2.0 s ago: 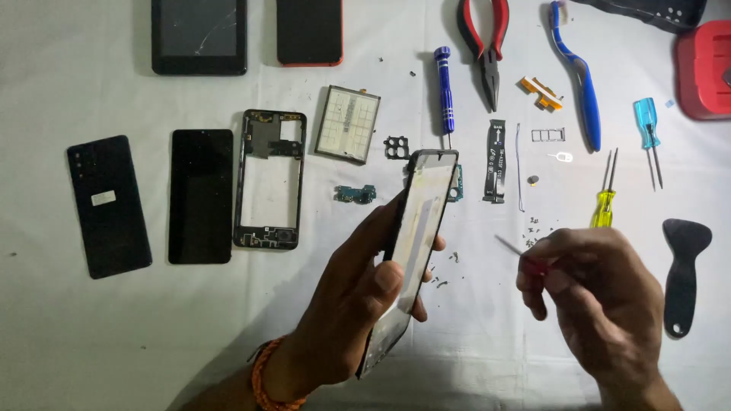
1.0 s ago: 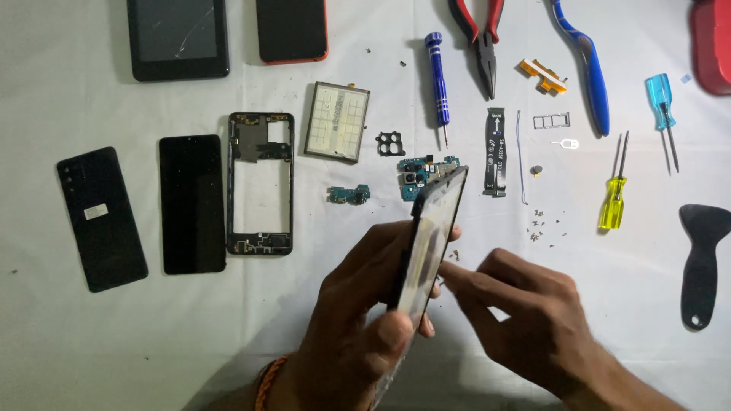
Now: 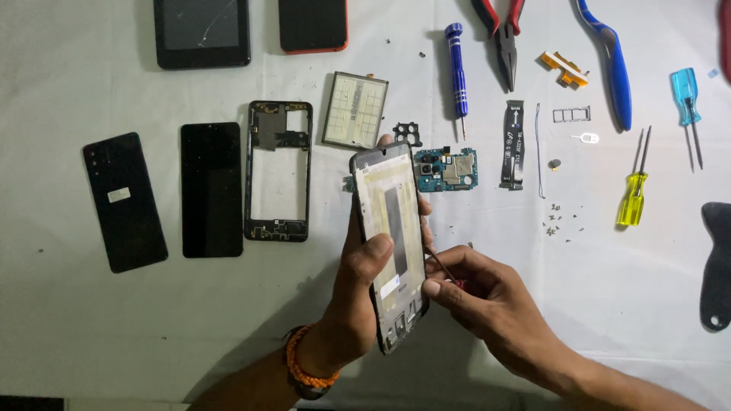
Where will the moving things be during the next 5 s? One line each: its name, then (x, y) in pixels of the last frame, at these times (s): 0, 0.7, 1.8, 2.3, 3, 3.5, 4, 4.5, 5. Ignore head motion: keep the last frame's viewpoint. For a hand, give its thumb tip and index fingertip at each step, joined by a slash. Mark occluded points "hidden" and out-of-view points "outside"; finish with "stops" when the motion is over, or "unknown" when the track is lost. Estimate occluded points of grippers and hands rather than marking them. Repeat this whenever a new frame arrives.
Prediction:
phone chassis with silver metal plate: (391, 242) (373, 238) (375, 233) (377, 233) (383, 236) (383, 234) (388, 236) (390, 237) (396, 241)
small red screwdriver: (455, 280) (445, 296) (437, 289) (435, 286) (435, 275) (434, 274) (435, 260) (436, 253) (440, 245)
left hand: (381, 238)/(410, 186) (368, 194)/(381, 151) (372, 193)/(383, 154) (372, 192)/(385, 154) (377, 195)/(392, 156) (378, 194)/(393, 157) (385, 196)/(402, 160) (388, 196)/(406, 157) (395, 201)/(412, 161)
right hand: (428, 282)/(424, 280) (439, 288)/(419, 274) (421, 274)/(410, 259) (421, 273)/(410, 259) (422, 263)/(410, 251) (418, 261)/(410, 250) (421, 247)/(410, 234) (423, 242)/(412, 231) (426, 233)/(420, 224)

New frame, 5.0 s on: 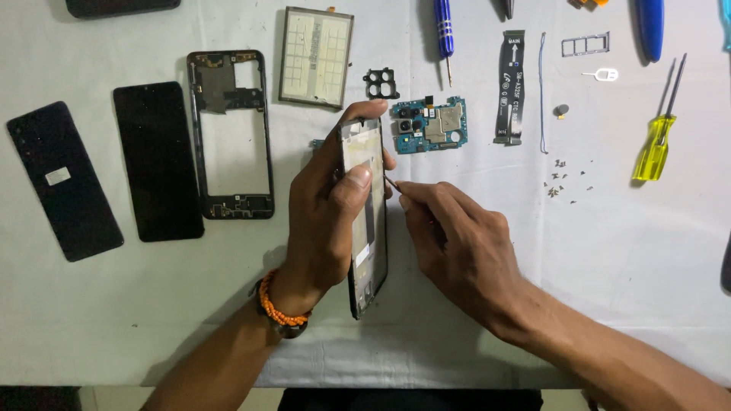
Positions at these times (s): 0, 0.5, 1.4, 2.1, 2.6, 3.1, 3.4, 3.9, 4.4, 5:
small red screwdriver: (425, 215) (430, 205) (427, 217) (428, 220) (429, 216) (429, 221) (431, 217) (443, 220) (639, 140) (694, 178)
left hand: (361, 168)/(384, 115) (367, 173)/(391, 116) (353, 160)/(374, 100) (353, 163)/(373, 103) (356, 165)/(375, 105) (355, 164)/(375, 105) (356, 165)/(383, 110) (359, 165)/(386, 109) (354, 171)/(375, 105) (354, 169)/(384, 113)
right hand: (409, 201)/(402, 192) (414, 192)/(410, 186) (413, 208)/(407, 203) (413, 208)/(403, 207) (412, 204)/(404, 199) (413, 208)/(405, 205) (410, 206)/(404, 201) (415, 205)/(408, 196) (609, 107)/(599, 106) (698, 136)/(706, 134)

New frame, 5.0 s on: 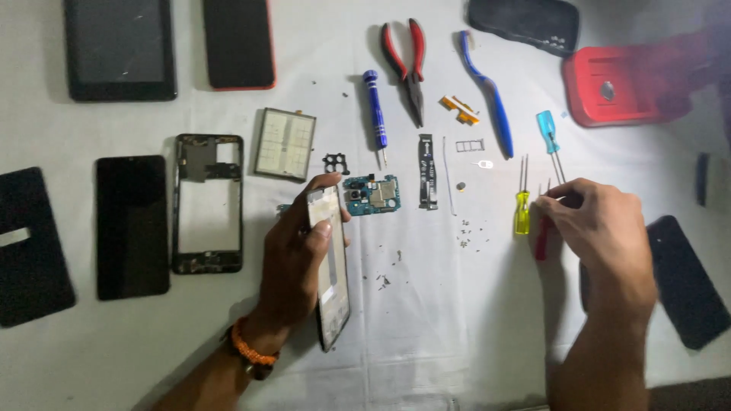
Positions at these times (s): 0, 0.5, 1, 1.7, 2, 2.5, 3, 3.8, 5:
phone chassis with silver metal plate: (330, 266) (330, 267) (350, 289) (358, 295) (357, 294) (334, 279) (347, 290) (366, 318) (365, 311)
left hand: (320, 221)/(340, 183) (316, 222)/(333, 165) (367, 271)/(374, 203) (380, 271)/(389, 210) (372, 268)/(384, 209) (326, 251)/(348, 186) (338, 258)/(361, 194) (388, 274)/(398, 203) (363, 267)/(396, 208)
right hand: (542, 203)/(548, 203) (393, 243)/(389, 229) (368, 253)/(363, 254) (385, 267)/(382, 268) (413, 248)/(409, 259) (373, 270)/(368, 263) (373, 269)/(373, 275) (408, 234)/(411, 231) (416, 237)/(408, 236)

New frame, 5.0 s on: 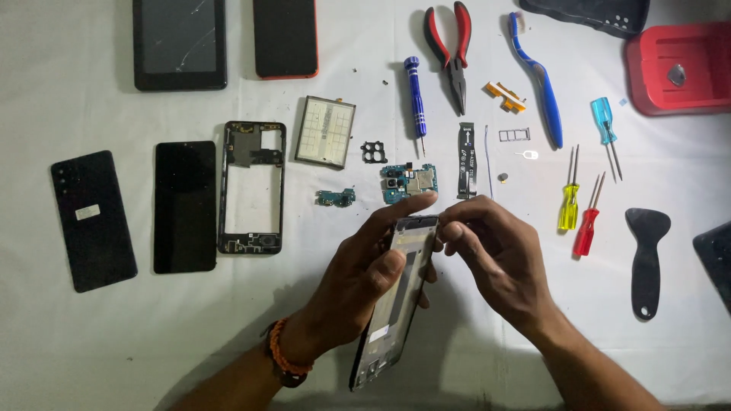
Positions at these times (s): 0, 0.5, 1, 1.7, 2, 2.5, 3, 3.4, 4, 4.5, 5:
phone chassis with silver metal plate: (395, 299) (400, 301) (396, 294) (408, 315) (407, 311) (330, 233) (322, 232) (318, 231) (303, 229) (298, 235) (300, 241)
left hand: (395, 255)/(430, 198) (410, 265)/(439, 209) (395, 241)/(428, 191) (430, 252)/(456, 240) (423, 245)/(452, 239) (293, 167)/(348, 147) (286, 170)/(339, 144) (280, 168)/(337, 142) (258, 168)/(320, 138) (250, 173)/(314, 139) (252, 179)/(314, 147)
right hand: (449, 229)/(441, 228) (448, 225)/(439, 237) (461, 217)/(453, 233) (446, 229)/(450, 231) (490, 211)/(492, 218) (447, 246)/(438, 228) (415, 272)/(396, 262) (410, 267)/(386, 250) (406, 268)/(384, 267) (446, 280)/(413, 262) (423, 290)/(401, 276)

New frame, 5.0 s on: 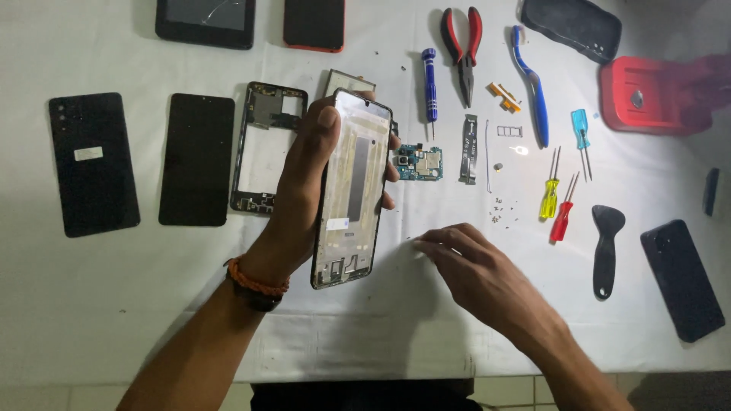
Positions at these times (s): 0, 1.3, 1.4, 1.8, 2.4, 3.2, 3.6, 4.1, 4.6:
phone chassis with silver metal plate: (353, 188) (353, 193) (352, 193) (350, 196) (356, 198) (355, 191) (377, 189) (375, 191) (388, 201)
left hand: (331, 118)/(371, 105) (331, 124)/(375, 106) (332, 123)/(375, 106) (329, 127)/(373, 110) (336, 125)/(374, 113) (331, 121)/(373, 106) (352, 130)/(388, 101) (344, 133)/(382, 109) (355, 141)/(397, 124)
right hand: (434, 259)/(414, 246) (464, 257)/(461, 251) (469, 259)/(465, 255) (592, 205)/(592, 194) (700, 167)/(702, 159) (708, 153)/(708, 155) (487, 184)/(490, 182) (373, 305)/(358, 278) (383, 295)/(377, 270)

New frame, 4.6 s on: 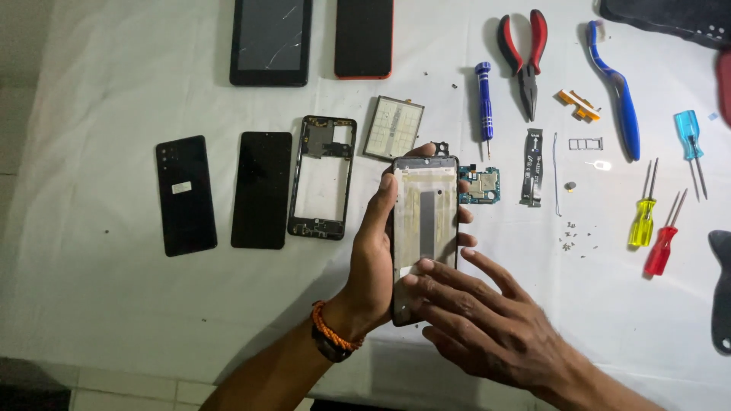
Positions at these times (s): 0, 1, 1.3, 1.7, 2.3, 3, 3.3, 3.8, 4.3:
phone chassis with silver metal plate: (425, 235) (425, 237) (411, 227) (399, 225) (384, 215) (414, 234) (387, 220) (381, 218) (388, 221)
left hand: (388, 177)/(436, 154) (387, 178)/(433, 150) (368, 172)/(413, 142) (347, 168)/(387, 139) (329, 164)/(368, 129) (369, 179)/(407, 150) (327, 173)/(364, 134) (326, 170)/(362, 133) (327, 176)/(366, 138)
right hand: (425, 328)/(416, 303) (461, 278)/(466, 274) (446, 295)/(448, 271) (451, 305)/(438, 292) (445, 298)/(425, 280) (431, 305)/(438, 279) (438, 301)/(442, 291) (432, 299)/(426, 275) (452, 282)/(431, 273)

